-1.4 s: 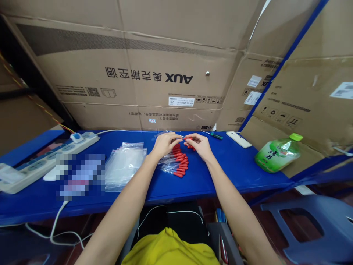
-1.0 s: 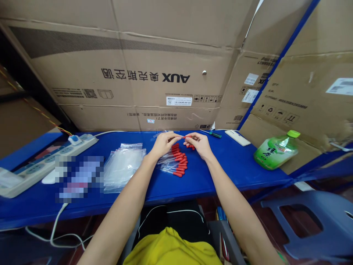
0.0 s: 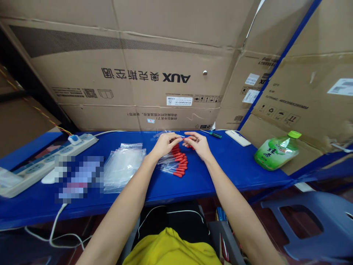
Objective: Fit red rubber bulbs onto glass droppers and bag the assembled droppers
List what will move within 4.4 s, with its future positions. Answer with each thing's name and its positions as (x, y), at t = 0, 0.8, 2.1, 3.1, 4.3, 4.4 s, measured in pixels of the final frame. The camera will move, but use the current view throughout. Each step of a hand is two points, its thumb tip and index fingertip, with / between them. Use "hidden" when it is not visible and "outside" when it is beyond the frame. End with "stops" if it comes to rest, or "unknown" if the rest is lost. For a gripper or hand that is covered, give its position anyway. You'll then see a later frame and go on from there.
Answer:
red rubber bulb: (186, 137) (179, 141) (176, 143) (175, 147) stops
clear glass dropper tube: (180, 137) (174, 138) (172, 141) (167, 150) stops
left hand: (183, 139)/(183, 142) (158, 121)/(165, 135) (158, 129)/(160, 138) (165, 137)/(168, 137) (168, 138)/(169, 139) (170, 136)/(170, 138)
right hand: (185, 140)/(184, 135) (179, 143)/(179, 144) (177, 145)/(175, 148) (176, 148)/(175, 147) (206, 144)/(206, 143) (207, 141)/(208, 139)

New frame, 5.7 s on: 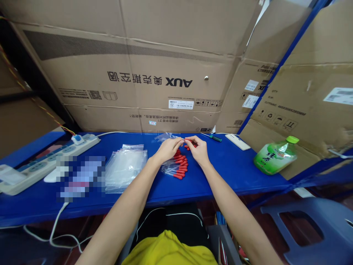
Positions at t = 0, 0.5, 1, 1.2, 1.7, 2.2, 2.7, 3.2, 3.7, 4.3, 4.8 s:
red rubber bulb: (188, 138) (185, 141) (187, 139) (187, 139) (187, 138) (186, 139) (187, 139) (187, 139) (187, 138) (180, 142) (177, 144)
clear glass dropper tube: (183, 139) (181, 142) (181, 140) (182, 140) (182, 140) (180, 141) (182, 141) (182, 141) (181, 140) (175, 140) (172, 142)
left hand: (183, 141)/(182, 148) (182, 144)/(181, 147) (181, 142)/(182, 146) (182, 142)/(184, 146) (183, 142)/(184, 146) (182, 143)/(184, 147) (181, 143)/(182, 144) (180, 141)/(180, 148) (181, 141)/(182, 143) (158, 123)/(165, 136) (158, 129)/(158, 139)
right hand: (186, 140)/(185, 140) (183, 144)/(182, 143) (184, 142)/(184, 140) (185, 141)/(184, 140) (185, 140)/(185, 140) (184, 142)/(184, 141) (185, 142)/(185, 140) (185, 141)/(185, 140) (185, 141)/(184, 139) (179, 145)/(180, 144) (178, 146)/(177, 147)

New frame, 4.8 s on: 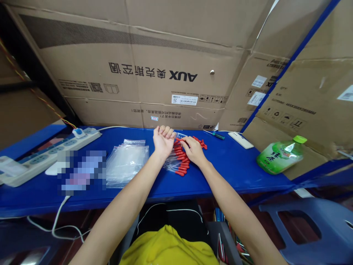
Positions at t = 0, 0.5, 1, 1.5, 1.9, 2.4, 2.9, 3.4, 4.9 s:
left hand: (160, 124)/(160, 134) (159, 126)/(159, 136) (159, 126)/(159, 135) (152, 121)/(160, 134) (160, 122)/(159, 135) (148, 120)/(157, 135) (161, 121)/(161, 135) (160, 122)/(161, 135) (162, 124)/(160, 135)

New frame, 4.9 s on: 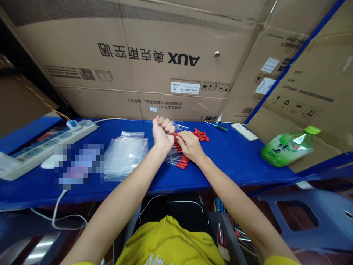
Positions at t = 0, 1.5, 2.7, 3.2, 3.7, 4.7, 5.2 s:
left hand: (160, 115)/(158, 127) (156, 116)/(156, 127) (155, 115)/(157, 127) (152, 113)/(156, 125) (155, 115)/(156, 127) (157, 116)/(158, 127) (159, 115)/(160, 126)
right hand: (177, 137)/(176, 141) (177, 138)/(176, 142) (177, 137)/(176, 140) (177, 136)/(176, 136) (177, 138)/(178, 143) (177, 137)/(177, 143) (180, 134)/(179, 133)

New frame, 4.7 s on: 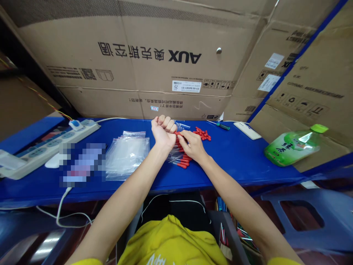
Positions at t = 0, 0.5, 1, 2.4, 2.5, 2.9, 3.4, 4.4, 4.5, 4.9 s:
clear glass dropper tube: (173, 132) (174, 127) (169, 138) (170, 139) (170, 139) hidden hidden hidden hidden hidden
red rubber bulb: hidden hidden hidden (209, 131) (211, 130) (191, 125) stops
clear glass dropper tube: hidden hidden hidden hidden (170, 122) (184, 125) (185, 125) (186, 128) stops
left hand: (159, 115)/(159, 126) (160, 114)/(161, 125) (166, 125)/(168, 124) (171, 128)/(171, 129) (172, 125)/(172, 124) (183, 128)/(185, 131) (184, 127)/(186, 131) (186, 130)/(188, 132) (186, 131)/(187, 133) (186, 131)/(189, 131)
right hand: (178, 136)/(178, 142) (181, 133)/(180, 132) (181, 137)/(180, 136) (206, 132)/(205, 131) (208, 130)/(207, 128) (191, 127)/(191, 126) (192, 127)/(190, 125) (191, 128)/(189, 128) stops

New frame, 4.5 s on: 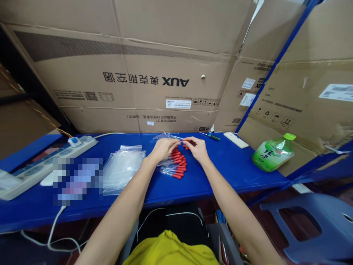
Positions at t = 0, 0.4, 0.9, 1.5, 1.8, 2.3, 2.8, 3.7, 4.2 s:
red rubber bulb: (185, 140) (185, 140) (185, 139) (183, 142) (183, 142) (184, 140) (182, 142) (181, 144) (173, 147)
clear glass dropper tube: (180, 141) (180, 142) (179, 140) (178, 143) (178, 143) (178, 142) (177, 144) (176, 144) (166, 150)
left hand: (180, 143)/(181, 145) (179, 143)/(183, 143) (179, 141)/(180, 145) (180, 143)/(180, 149) (180, 144)/(181, 148) (180, 142)/(179, 147) (180, 143)/(179, 148) (178, 144)/(177, 146) (166, 145)/(167, 145)
right hand: (184, 142)/(182, 141) (183, 143)/(182, 141) (183, 141)/(183, 140) (183, 144)/(182, 142) (182, 145)/(181, 143) (184, 143)/(183, 141) (184, 144)/(184, 144) (181, 145)/(181, 143) (173, 152)/(173, 150)

